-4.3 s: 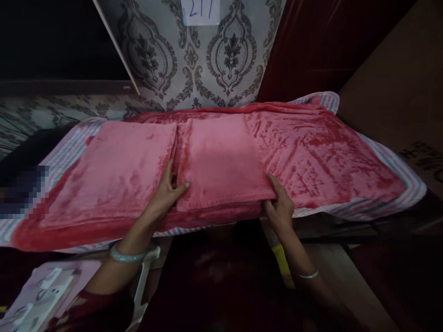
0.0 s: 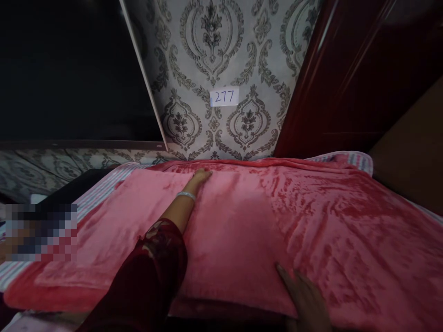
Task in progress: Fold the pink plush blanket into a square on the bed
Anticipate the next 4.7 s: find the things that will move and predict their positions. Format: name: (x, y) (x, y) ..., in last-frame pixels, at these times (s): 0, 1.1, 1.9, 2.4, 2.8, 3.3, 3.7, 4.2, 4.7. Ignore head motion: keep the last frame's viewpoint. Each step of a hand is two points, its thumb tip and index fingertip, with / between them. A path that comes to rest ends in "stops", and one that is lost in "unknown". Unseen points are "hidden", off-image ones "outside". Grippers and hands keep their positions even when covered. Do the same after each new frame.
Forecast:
left hand: (211, 172)/(208, 168) (207, 199)/(197, 181) (224, 194)/(220, 182) (225, 199)/(213, 186) (222, 184)/(219, 178) (216, 182)/(213, 175) (213, 182)/(209, 176) (237, 209)/(236, 196) (219, 211)/(213, 195)
right hand: (291, 300)/(284, 273) (297, 305)/(286, 263) (254, 200)/(252, 182) (236, 201)/(238, 190) (244, 177)/(242, 169) (240, 182)/(242, 176) (240, 181)/(242, 176) (243, 201)/(238, 191) (243, 203)/(239, 193)

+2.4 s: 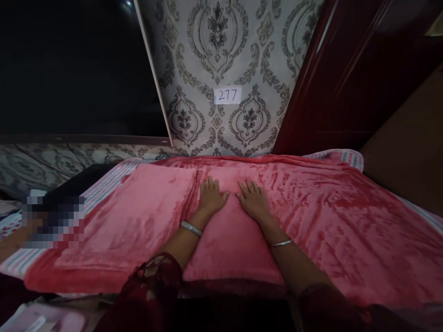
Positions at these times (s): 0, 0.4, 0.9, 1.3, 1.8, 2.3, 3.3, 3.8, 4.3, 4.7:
left hand: (228, 191)/(216, 180) (225, 177)/(222, 172) (219, 176)/(215, 170) (216, 176)/(212, 170) (240, 200)/(238, 188) (222, 202)/(216, 188) (220, 244)/(213, 219) (241, 206)/(240, 190) (241, 203)/(233, 188) (225, 193)/(216, 182)
right hand: (238, 193)/(240, 183) (246, 171)/(244, 164) (241, 176)/(243, 170) (241, 175)/(243, 170) (245, 193)/(240, 184) (245, 195)/(241, 186) (248, 226)/(243, 210) (258, 187)/(250, 175) (249, 194)/(246, 186) (250, 193)/(246, 184)

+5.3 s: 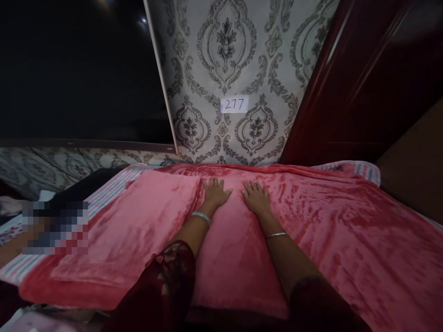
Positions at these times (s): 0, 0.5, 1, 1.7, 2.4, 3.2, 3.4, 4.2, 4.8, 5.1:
left hand: (231, 190)/(222, 181) (226, 190)/(217, 183) (243, 240)/(237, 216) (232, 277)/(226, 248) (174, 245)/(182, 233) (199, 257)/(208, 243) (175, 236)/(177, 217) (176, 248)/(181, 227) (176, 253)/(183, 232) (166, 235)/(176, 223)
right hand: (244, 191)/(244, 183) (244, 190)/(245, 183) (248, 212)/(249, 197) (251, 254)/(248, 232) (251, 254)/(249, 232) (252, 253)/(248, 233) (250, 238)/(245, 221) (197, 180)/(200, 173) (178, 194)/(185, 181) (176, 201)/(185, 188)

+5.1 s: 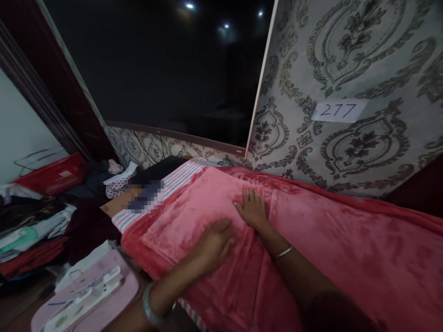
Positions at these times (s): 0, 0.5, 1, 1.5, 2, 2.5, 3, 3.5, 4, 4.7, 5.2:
left hand: (232, 237)/(240, 228) (221, 185)/(218, 177) (215, 178)/(214, 171) (220, 180)/(218, 174) (222, 188)/(221, 180) (219, 209)/(218, 195) (192, 208)/(191, 195) (200, 237)/(201, 218) (194, 230)/(198, 214) outside/(299, 313) outside
right hand: (235, 202)/(244, 191) (236, 202)/(243, 191) (238, 196)/(245, 185) (241, 197)/(246, 187) (243, 196)/(247, 187) (232, 208)/(234, 195) (234, 208)/(235, 195) (209, 248)/(216, 221) (278, 246)/(269, 225) outside/(423, 321) outside/(442, 311)

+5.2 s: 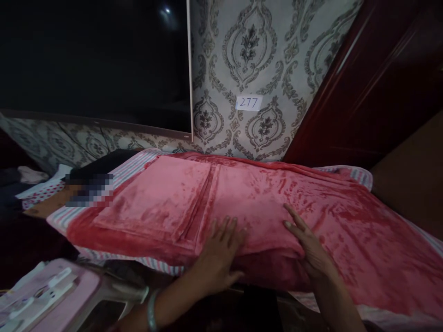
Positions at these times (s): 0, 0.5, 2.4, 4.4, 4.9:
pink plush blanket: (201, 205) hidden (172, 198) (229, 213) (225, 204)
left hand: (237, 275)/(245, 230) (256, 246)/(260, 224) (118, 192)/(113, 193) (179, 176)/(177, 177) (191, 170)/(189, 171)

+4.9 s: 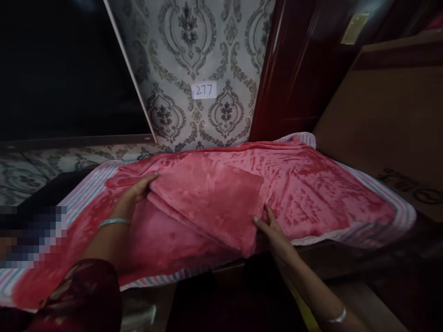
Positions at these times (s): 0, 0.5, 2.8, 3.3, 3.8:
pink plush blanket: (209, 197) (215, 186) (216, 192) stops
left hand: (163, 174)/(161, 177) (161, 162)/(159, 159) (174, 186)/(175, 189) (172, 161)/(172, 161) (171, 168)/(169, 165)
right hand: (252, 215)/(259, 202) (261, 174)/(258, 160) (251, 168)/(250, 165) (239, 155)/(237, 150) (242, 159)/(242, 155)

